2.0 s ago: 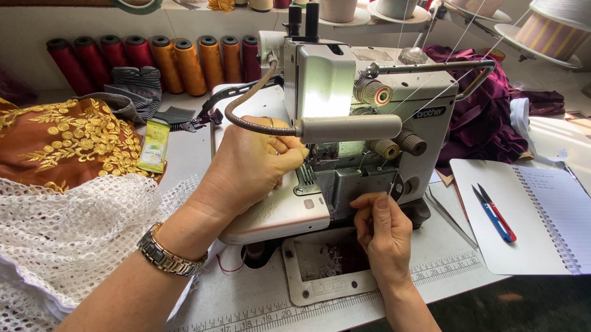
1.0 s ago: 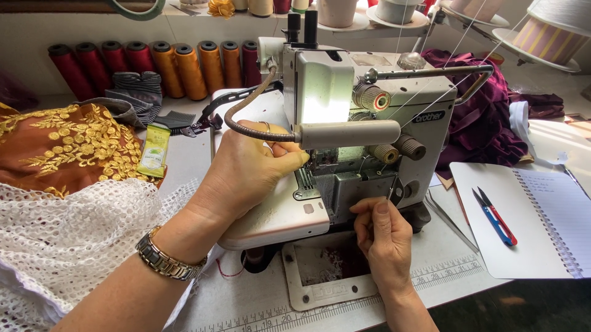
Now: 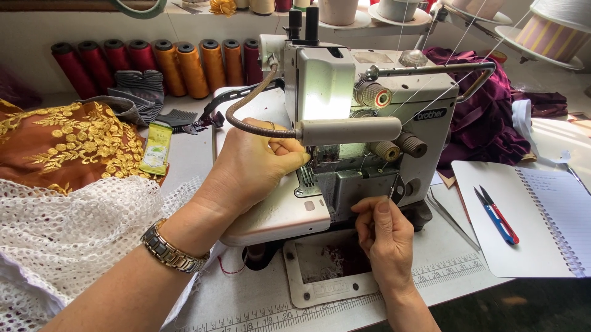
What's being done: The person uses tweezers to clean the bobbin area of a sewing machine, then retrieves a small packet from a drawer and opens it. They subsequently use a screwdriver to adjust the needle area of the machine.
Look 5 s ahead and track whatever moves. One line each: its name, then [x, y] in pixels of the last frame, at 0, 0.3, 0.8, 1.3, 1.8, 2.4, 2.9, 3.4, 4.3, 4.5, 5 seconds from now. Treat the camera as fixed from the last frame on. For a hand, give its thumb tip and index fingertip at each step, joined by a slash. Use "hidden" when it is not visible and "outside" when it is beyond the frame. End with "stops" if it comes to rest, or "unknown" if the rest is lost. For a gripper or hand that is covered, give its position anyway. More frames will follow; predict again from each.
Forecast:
left hand: [292, 161]/[272, 164] [293, 160]/[276, 165] [294, 160]/[273, 163] [292, 158]/[274, 163] [295, 158]/[280, 167] [297, 151]/[264, 155] [290, 153]/[262, 155] [302, 153]/[271, 163] [299, 154]/[270, 160] stops

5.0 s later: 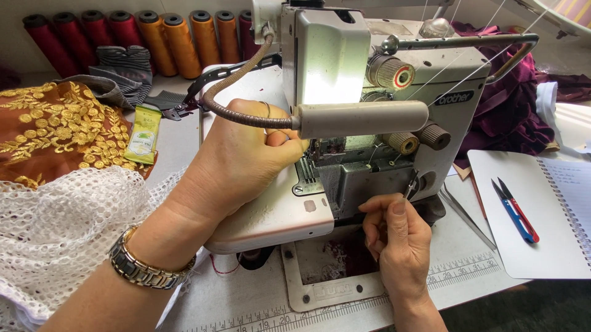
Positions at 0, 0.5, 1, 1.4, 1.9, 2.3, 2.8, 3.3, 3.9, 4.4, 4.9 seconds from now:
yellow-handled screwdriver: [405, 196] [406, 197] [406, 197] [407, 196] [409, 206] [430, 220] [383, 235] [347, 254] [237, 227] [269, 184] [269, 179]
left hand: [293, 144]/[262, 154] [298, 146]/[261, 153] [300, 144]/[260, 152] [301, 144]/[261, 152] [303, 144]/[260, 152] [305, 142]/[258, 154] [280, 152]/[254, 152] [281, 152]/[254, 150] [294, 147]/[255, 147] [279, 146]/[263, 133] [284, 137]/[265, 125]
right hand: [397, 202]/[364, 211] [398, 202]/[364, 211] [398, 202]/[364, 211] [398, 202]/[364, 211] [395, 208]/[375, 202] [424, 222]/[399, 198] [388, 249]/[393, 221] [338, 291]/[352, 263] [181, 293]/[170, 240] [240, 208]/[225, 207] [240, 200]/[229, 211]

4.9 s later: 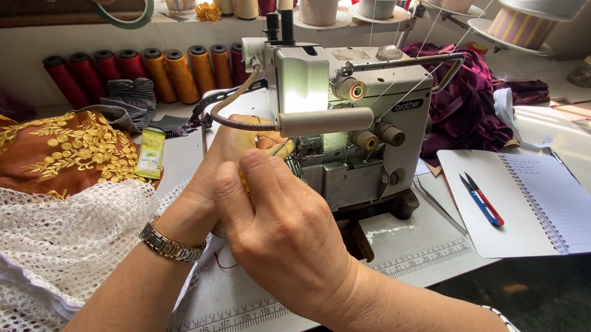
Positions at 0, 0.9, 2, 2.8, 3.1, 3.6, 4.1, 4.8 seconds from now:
left hand: [274, 144]/[258, 135] [282, 146]/[254, 143] [279, 146]/[250, 148] [244, 188]/[223, 192] [243, 192]/[224, 194] [278, 150]/[251, 150] [279, 150]/[252, 148] [265, 153]/[252, 144]
right hand: [243, 177]/[235, 187] [226, 201]/[204, 149] [223, 182]/[208, 182] [216, 188]/[204, 167] [229, 186]/[225, 203] [223, 186]/[214, 188] [225, 190]/[217, 200] [223, 184]/[204, 185]

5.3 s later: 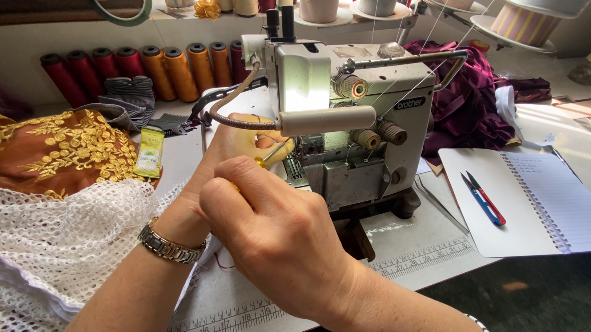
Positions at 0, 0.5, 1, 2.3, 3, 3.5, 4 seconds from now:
yellow-handled screwdriver: [258, 164] [255, 165] [257, 165] [241, 178] [263, 211] [347, 214] [340, 226]
left hand: [236, 187]/[226, 183] [233, 196]/[222, 193] [259, 157]/[244, 145] [240, 178]/[255, 175] [279, 215]/[266, 208] [288, 177]/[286, 191] [281, 153]/[248, 167]
right hand: [215, 190]/[226, 212] [229, 188]/[224, 205] [230, 185]/[221, 201] [259, 232]/[261, 209] [345, 220]/[329, 204] [366, 187]/[350, 204] [352, 197]/[338, 216]

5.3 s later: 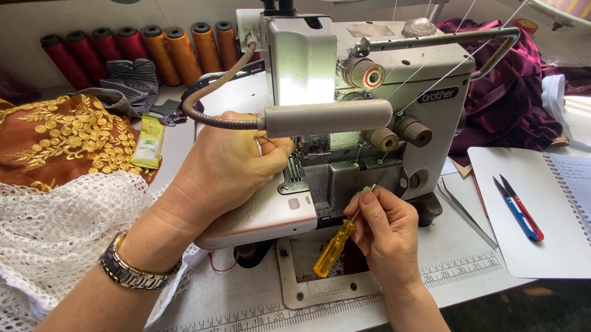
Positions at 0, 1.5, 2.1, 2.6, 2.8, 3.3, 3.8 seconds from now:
yellow-handled screwdriver: [348, 226] [319, 246] [222, 174] [226, 172] [227, 172] [219, 165] [233, 158]
left hand: [278, 144]/[242, 152] [313, 260]/[308, 243] [225, 181]/[217, 166] [230, 179]/[220, 165] [231, 181]/[223, 163] [241, 156]/[200, 202] [240, 161]/[207, 189]
right hand: [365, 194]/[348, 215] [372, 227]/[337, 214] [350, 218]/[343, 227] [349, 216]/[344, 228] stops

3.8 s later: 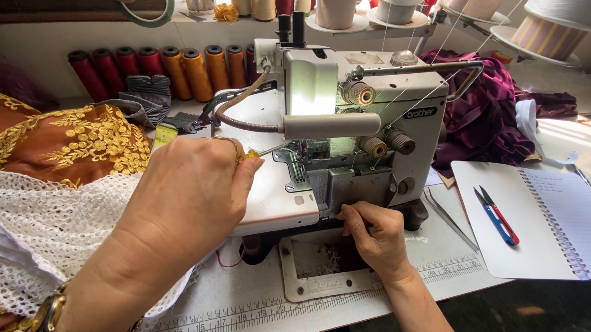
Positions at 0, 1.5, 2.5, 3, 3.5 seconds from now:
left hand: [256, 159]/[226, 183] [268, 163]/[231, 185] [273, 160]/[236, 176] [275, 171]/[245, 178] [274, 166]/[242, 177]

